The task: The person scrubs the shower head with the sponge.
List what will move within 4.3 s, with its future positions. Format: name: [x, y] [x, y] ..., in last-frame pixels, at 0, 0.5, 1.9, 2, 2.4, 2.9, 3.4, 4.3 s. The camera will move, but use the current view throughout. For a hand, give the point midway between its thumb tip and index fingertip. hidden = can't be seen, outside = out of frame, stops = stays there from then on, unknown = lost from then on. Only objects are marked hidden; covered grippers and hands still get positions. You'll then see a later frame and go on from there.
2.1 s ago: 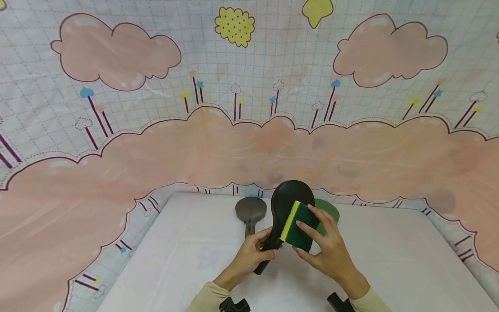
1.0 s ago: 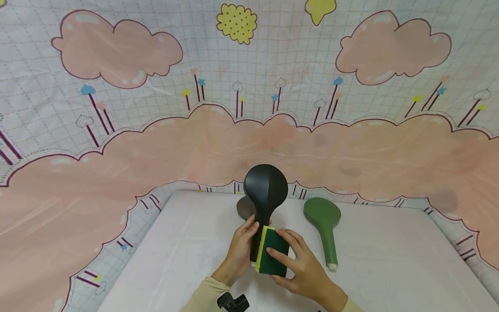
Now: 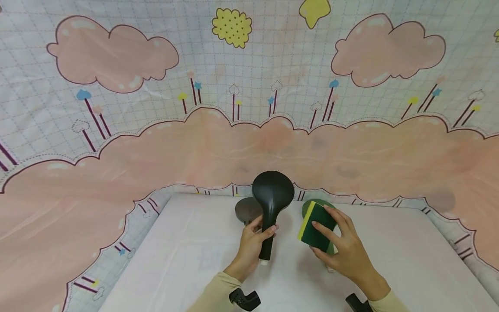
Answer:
black shower head: [271, 211] [280, 214] [285, 219] stops
green and yellow sponge: [317, 226] [339, 224] [351, 234] [349, 235] [347, 237] [342, 238] [338, 232] [324, 227]
left hand: [269, 220] [279, 219] [284, 224] [285, 224] [281, 225] [279, 229] [274, 227] [246, 226]
right hand: [307, 236] [329, 235] [341, 242] [340, 243] [337, 245] [333, 245] [328, 240] [315, 234]

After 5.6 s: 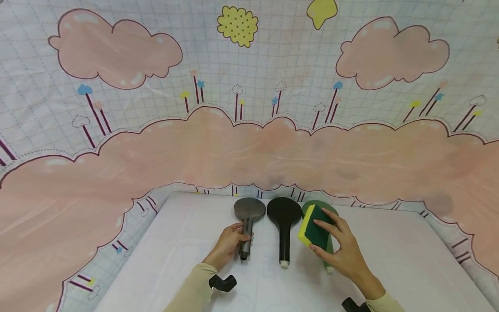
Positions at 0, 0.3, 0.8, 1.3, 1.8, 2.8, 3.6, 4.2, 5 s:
silver-gray shower head: [248, 223] [246, 221] [247, 217] [255, 210] [263, 208] [275, 213] [276, 215] [278, 216] [276, 221]
green and yellow sponge: [317, 227] [315, 226] [314, 224] [313, 220] [309, 217] [298, 213] [308, 209] [309, 212] [317, 209]
left hand: [243, 231] [242, 229] [240, 227] [247, 223] [255, 222] [266, 228] [267, 227] [268, 227] [266, 232]
right hand: [307, 234] [306, 233] [305, 230] [305, 227] [302, 224] [288, 218] [297, 214] [297, 218] [307, 215]

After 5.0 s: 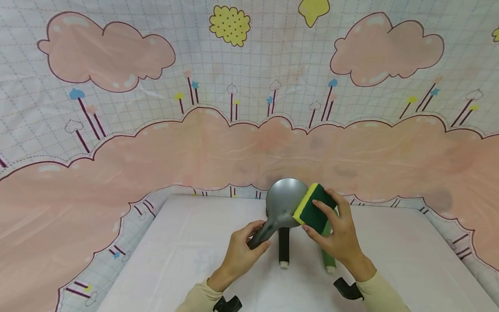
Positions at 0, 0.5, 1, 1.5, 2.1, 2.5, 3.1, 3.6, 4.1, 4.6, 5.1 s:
silver-gray shower head: [274, 221] [275, 220] [275, 222] [277, 224] [280, 225] [281, 228] [283, 228] [283, 229] [285, 229] [283, 226] [282, 224]
green and yellow sponge: [314, 208] [308, 213] [312, 210] [315, 207] [310, 209] [314, 204] [313, 206] [304, 212] [316, 204] [310, 207] [309, 211]
left hand: [264, 233] [265, 231] [266, 232] [265, 234] [267, 238] [270, 241] [270, 236] [268, 234] [268, 239] stops
right hand: [304, 215] [298, 220] [303, 217] [305, 213] [300, 215] [304, 210] [304, 211] [294, 220] [306, 208] [302, 215] [301, 219]

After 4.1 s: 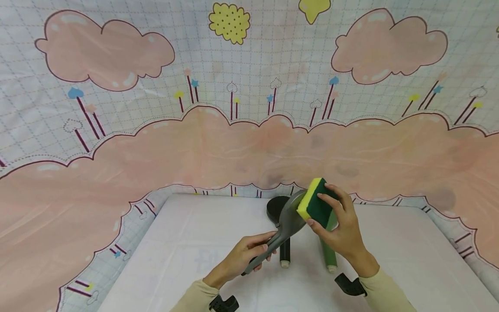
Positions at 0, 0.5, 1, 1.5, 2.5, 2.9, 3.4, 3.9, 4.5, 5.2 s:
silver-gray shower head: [285, 229] [284, 226] [283, 224] [281, 222] [277, 224] [276, 226] [274, 226] [275, 227] [276, 224] [281, 210]
green and yellow sponge: [317, 204] [311, 207] [310, 211] [313, 205] [305, 218] [311, 214] [307, 220] [313, 217] [311, 209] [300, 211]
left hand: [269, 238] [269, 238] [269, 239] [268, 239] [264, 238] [262, 240] [259, 240] [259, 242] [264, 237] [274, 222]
right hand: [307, 207] [303, 214] [302, 219] [306, 216] [296, 230] [302, 224] [298, 231] [304, 227] [304, 219] [291, 221]

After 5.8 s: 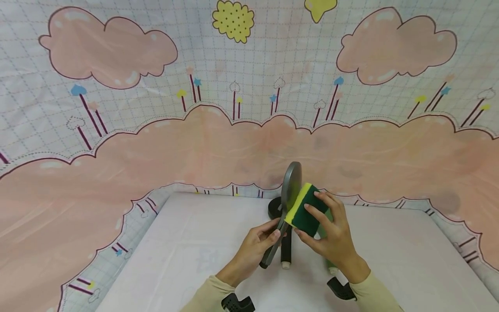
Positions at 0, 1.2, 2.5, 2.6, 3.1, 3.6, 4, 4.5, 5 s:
silver-gray shower head: [284, 212] [280, 207] [276, 200] [276, 201] [280, 205] stops
green and yellow sponge: [306, 210] [296, 223] [287, 244] [287, 244] [287, 242] [292, 237] [297, 226] [291, 236] [286, 241]
left hand: [276, 224] [274, 222] [271, 211] [271, 211] [270, 212] [273, 217] [273, 217] [269, 213] [269, 212]
right hand: [296, 218] [286, 233] [277, 256] [278, 256] [277, 254] [281, 248] [286, 237] [281, 246] [277, 253]

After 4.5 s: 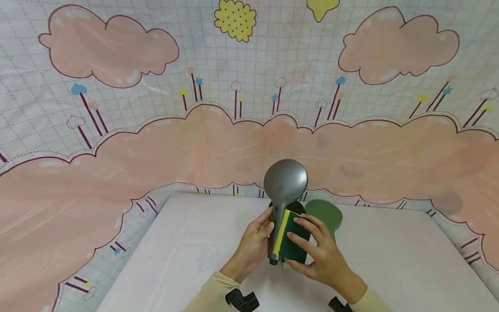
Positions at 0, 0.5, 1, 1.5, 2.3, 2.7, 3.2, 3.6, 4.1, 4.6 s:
silver-gray shower head: [280, 205] [278, 205] [280, 207] [278, 206] [281, 210] [280, 212] [276, 218] [274, 222] stops
green and yellow sponge: [292, 237] [288, 242] [291, 233] [286, 241] [295, 231] [303, 224] [317, 214] [322, 212] [321, 219] [318, 224]
left hand: [270, 214] [270, 212] [272, 216] [271, 215] [273, 218] [272, 221] [269, 227] [267, 232] stops
right hand: [282, 247] [278, 254] [281, 244] [276, 253] [285, 243] [294, 235] [307, 226] [314, 222] [311, 230] [310, 235]

